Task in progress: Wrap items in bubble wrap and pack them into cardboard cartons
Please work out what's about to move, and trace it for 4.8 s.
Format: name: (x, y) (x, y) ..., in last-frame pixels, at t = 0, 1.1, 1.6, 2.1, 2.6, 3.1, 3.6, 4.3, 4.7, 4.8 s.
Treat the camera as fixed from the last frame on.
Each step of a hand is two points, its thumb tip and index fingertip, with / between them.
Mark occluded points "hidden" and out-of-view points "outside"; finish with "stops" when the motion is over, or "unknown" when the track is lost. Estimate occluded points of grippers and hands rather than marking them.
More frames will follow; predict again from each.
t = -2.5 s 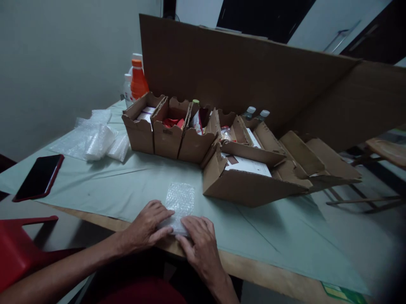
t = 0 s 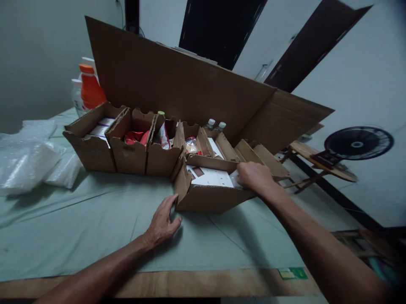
small bubble wrap sheet: (236, 178) (237, 182) (230, 215) (267, 232) (278, 227) (303, 247) (289, 230) (273, 210) hidden hidden
cardboard carton with white box: (213, 185) (215, 189) (196, 219) (234, 232) (251, 222) (274, 237) (271, 220) (260, 196) (248, 173) (248, 172)
right hand: (242, 177)/(242, 175) (239, 204)/(243, 186) (225, 241)/(220, 224) (245, 265)/(240, 252) (255, 247)/(255, 234) (277, 269)/(280, 251) (266, 242)/(303, 241) (241, 211)/(284, 216) (233, 188)/(258, 187) (232, 189)/(254, 186)

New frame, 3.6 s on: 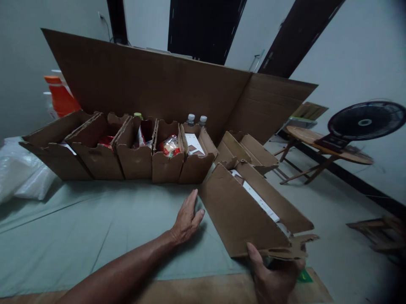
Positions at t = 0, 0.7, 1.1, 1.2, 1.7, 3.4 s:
small bubble wrap sheet: (269, 221) (253, 201) hidden hidden hidden hidden
cardboard carton with white box: (251, 211) (237, 186) (228, 164) (228, 163) (225, 161) (222, 161)
cardboard carton with white box: (197, 155) (197, 155) (197, 155) (197, 155) (197, 155) (197, 218)
right hand: (247, 237)/(289, 232) (221, 205)/(267, 206) (215, 181)/(242, 178) (215, 183)/(238, 178) (213, 181)/(233, 177) (219, 258)/(227, 240)

